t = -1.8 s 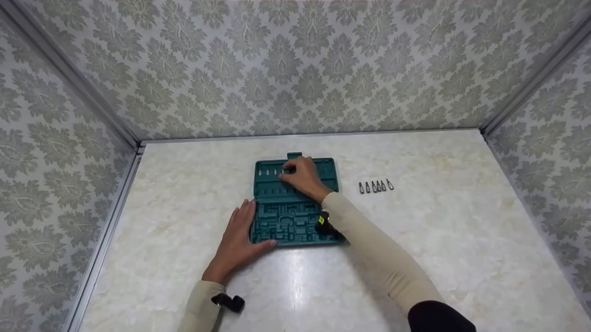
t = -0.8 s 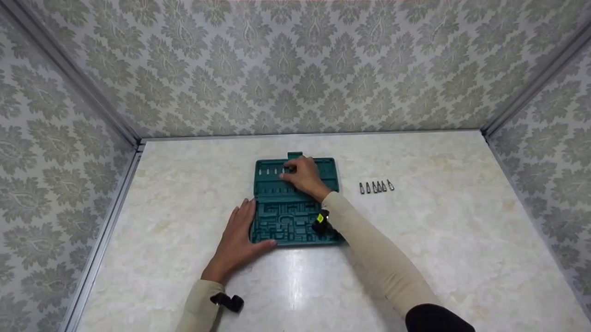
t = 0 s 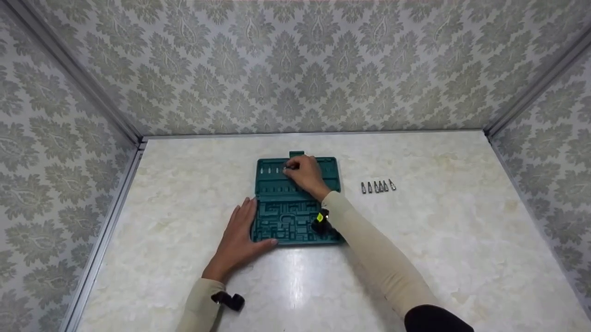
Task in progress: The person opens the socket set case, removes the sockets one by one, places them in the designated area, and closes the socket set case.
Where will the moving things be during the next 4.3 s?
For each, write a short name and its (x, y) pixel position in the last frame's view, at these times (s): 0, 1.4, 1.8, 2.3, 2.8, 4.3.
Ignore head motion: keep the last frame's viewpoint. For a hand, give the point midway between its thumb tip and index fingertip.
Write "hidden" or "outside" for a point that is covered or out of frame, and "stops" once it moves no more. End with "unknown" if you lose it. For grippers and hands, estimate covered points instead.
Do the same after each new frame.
small metal bit socket: (285, 168) (311, 173) (335, 175) (368, 176) (393, 177) (397, 185)
right hand: (280, 167) (306, 172) (329, 174) (361, 175) (387, 177) (390, 181)

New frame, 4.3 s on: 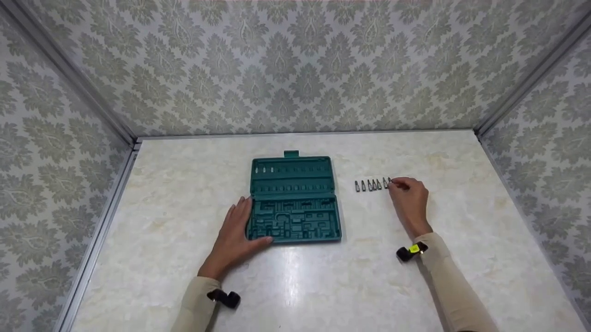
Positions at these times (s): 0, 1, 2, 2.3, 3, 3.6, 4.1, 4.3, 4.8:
right hand: (383, 180) (351, 173) (297, 169) (288, 170) (273, 170) (266, 168) stops

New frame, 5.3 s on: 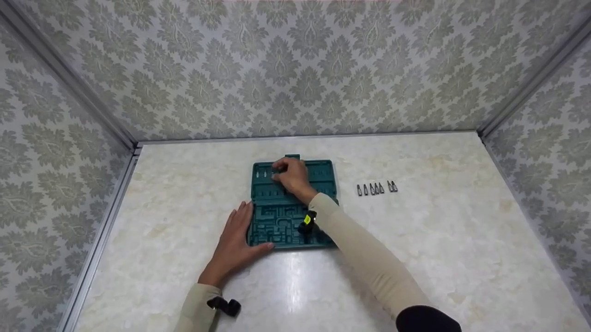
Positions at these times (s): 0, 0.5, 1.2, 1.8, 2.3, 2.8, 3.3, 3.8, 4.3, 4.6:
small metal bit socket: (273, 172) (273, 168) (287, 167) (301, 178) (315, 179) (334, 180) (356, 180) (377, 179) (396, 182) (401, 184)
right hand: (268, 170) (268, 166) (281, 167) (296, 178) (309, 179) (328, 179) (350, 179) (370, 177) (387, 181) (393, 182)

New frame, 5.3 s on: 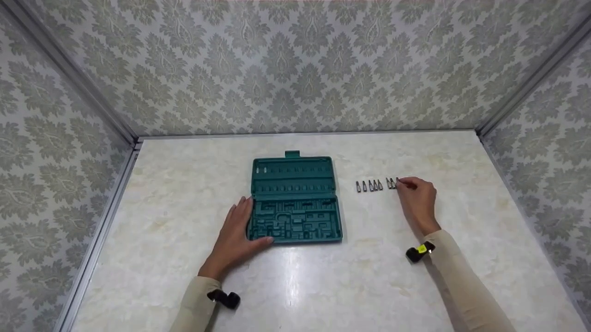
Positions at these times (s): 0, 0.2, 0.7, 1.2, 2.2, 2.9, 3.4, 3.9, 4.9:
right hand: (391, 179) (390, 176) (342, 169) (310, 167) (272, 169) (261, 167) (260, 165) (260, 165) (265, 164)

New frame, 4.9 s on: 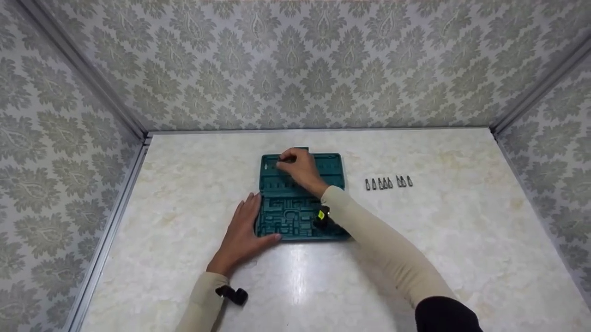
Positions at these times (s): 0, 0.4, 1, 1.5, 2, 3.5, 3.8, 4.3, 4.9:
small metal bit socket: (280, 161) (291, 163) (311, 170) (338, 173) (371, 177) (422, 180) (419, 180) stops
right hand: (274, 160) (284, 163) (305, 169) (331, 172) (364, 176) (414, 179) (411, 178) (409, 176) (405, 171)

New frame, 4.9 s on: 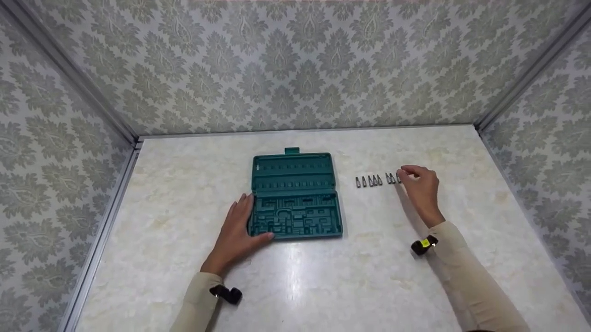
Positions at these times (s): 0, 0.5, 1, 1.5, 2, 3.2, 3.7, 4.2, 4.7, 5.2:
right hand: (393, 168) (359, 164) (336, 163) (314, 165) (294, 166) (267, 165) (259, 165) stops

